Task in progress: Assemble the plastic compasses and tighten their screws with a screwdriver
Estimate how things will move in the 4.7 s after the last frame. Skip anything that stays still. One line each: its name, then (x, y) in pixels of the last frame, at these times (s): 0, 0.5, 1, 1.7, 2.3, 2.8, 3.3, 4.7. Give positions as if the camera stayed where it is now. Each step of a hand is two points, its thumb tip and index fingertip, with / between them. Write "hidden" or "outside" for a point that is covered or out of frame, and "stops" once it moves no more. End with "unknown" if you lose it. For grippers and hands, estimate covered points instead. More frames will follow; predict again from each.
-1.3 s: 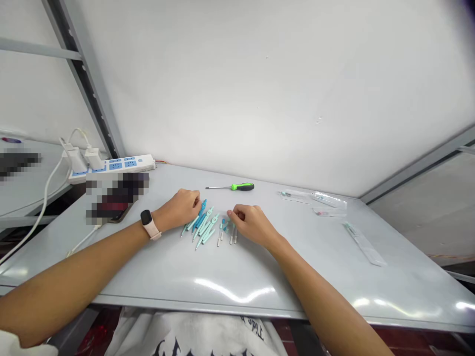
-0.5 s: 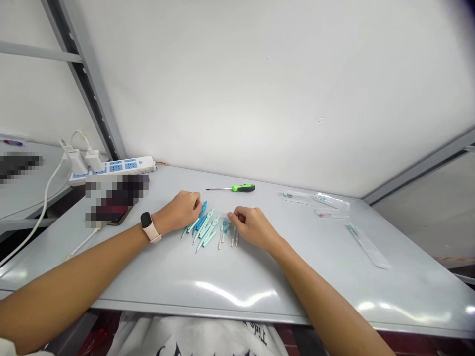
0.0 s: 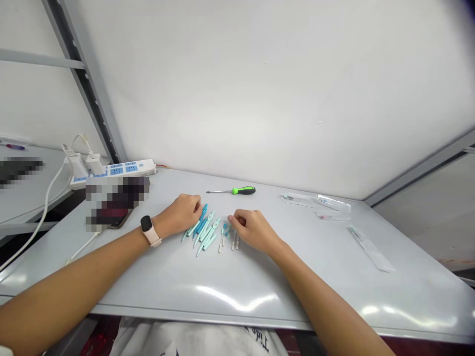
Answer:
mint green plastic compass: (189, 231) (189, 231) (189, 231) (189, 231) (189, 231) (189, 231) (189, 231) (199, 208)
right hand: (231, 217)/(240, 229) (231, 218)/(240, 229) (231, 217)/(240, 229) (230, 216)/(241, 229) (231, 216)/(240, 229) (230, 216)/(241, 229) (230, 217)/(240, 229) (240, 224)/(249, 234)

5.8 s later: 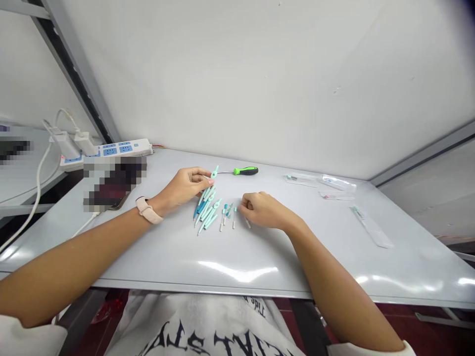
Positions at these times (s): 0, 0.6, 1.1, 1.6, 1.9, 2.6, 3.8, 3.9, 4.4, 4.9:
small white and mint lead holder: (246, 221) (245, 214) (242, 194) (243, 190) (244, 190) (243, 192) (238, 192) (238, 192) (234, 194) (237, 188)
left hand: (218, 181)/(214, 179) (217, 184)/(212, 180) (221, 186)/(213, 182) (223, 189)/(214, 184) (223, 189)/(214, 184) (223, 189)/(213, 185) stops
right hand: (244, 209)/(249, 216) (242, 202)/(246, 205) (245, 197)/(239, 195) (249, 190)/(238, 189) (251, 195)/(237, 189) (247, 192)/(238, 188) (238, 189)/(242, 186) stops

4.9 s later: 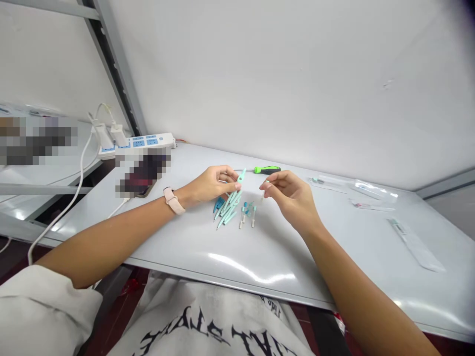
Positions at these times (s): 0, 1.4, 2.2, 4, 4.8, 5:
right hand: (262, 184)/(268, 183) (253, 351)/(236, 324) unknown

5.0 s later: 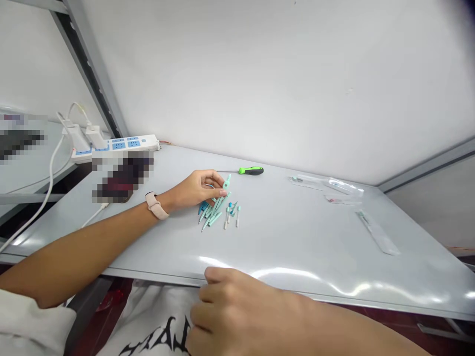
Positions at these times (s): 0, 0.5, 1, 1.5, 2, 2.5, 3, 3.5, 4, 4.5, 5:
mint green plastic compass: (223, 191) (222, 190) (223, 189) (223, 192) (224, 193) (225, 193) (217, 184) (214, 179) (212, 179) (212, 183) (213, 183)
left hand: (232, 194)/(223, 190) (231, 193)/(223, 189) (232, 194)/(223, 188) (235, 198)/(222, 190) (235, 200)/(222, 191) (234, 198)/(223, 190) (227, 184)/(219, 179) (223, 178)/(219, 171) (220, 179)/(218, 177) (219, 182)/(214, 178) (219, 181)/(213, 177)
right hand: (202, 331)/(218, 341) (251, 206)/(244, 215) (232, 191)/(231, 193) (232, 193)/(234, 200) (231, 195)/(235, 203) (231, 195)/(234, 204) (236, 207)/(242, 213) (236, 214)/(237, 219) (235, 214)/(235, 217) (234, 194)/(234, 198) (226, 201)/(225, 199)

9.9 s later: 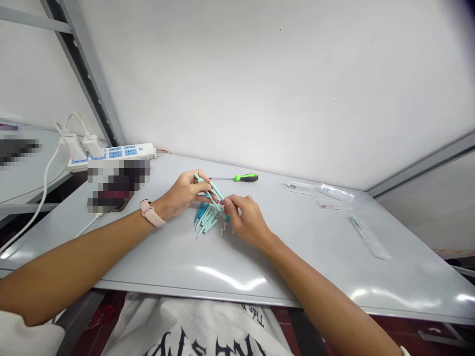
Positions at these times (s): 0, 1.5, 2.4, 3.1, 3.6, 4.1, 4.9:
mint green plastic compass: (210, 222) (210, 222) (210, 222) (211, 213) (212, 200) (209, 188) (209, 187)
small white and mint lead holder: (233, 226) (233, 226) (233, 226) (233, 226) (233, 226) (233, 226) (237, 212)
left hand: (217, 187)/(208, 184) (221, 186)/(217, 185) (202, 190)/(199, 192) (215, 214)/(211, 213) (221, 196)/(211, 200) (220, 185)/(215, 185) (218, 181)/(209, 189)
right hand: (226, 201)/(222, 210) (232, 198)/(226, 210) (225, 208)/(220, 205) (234, 197)/(229, 201) (236, 206)/(234, 211) (238, 214)/(247, 221) (243, 216)/(247, 222)

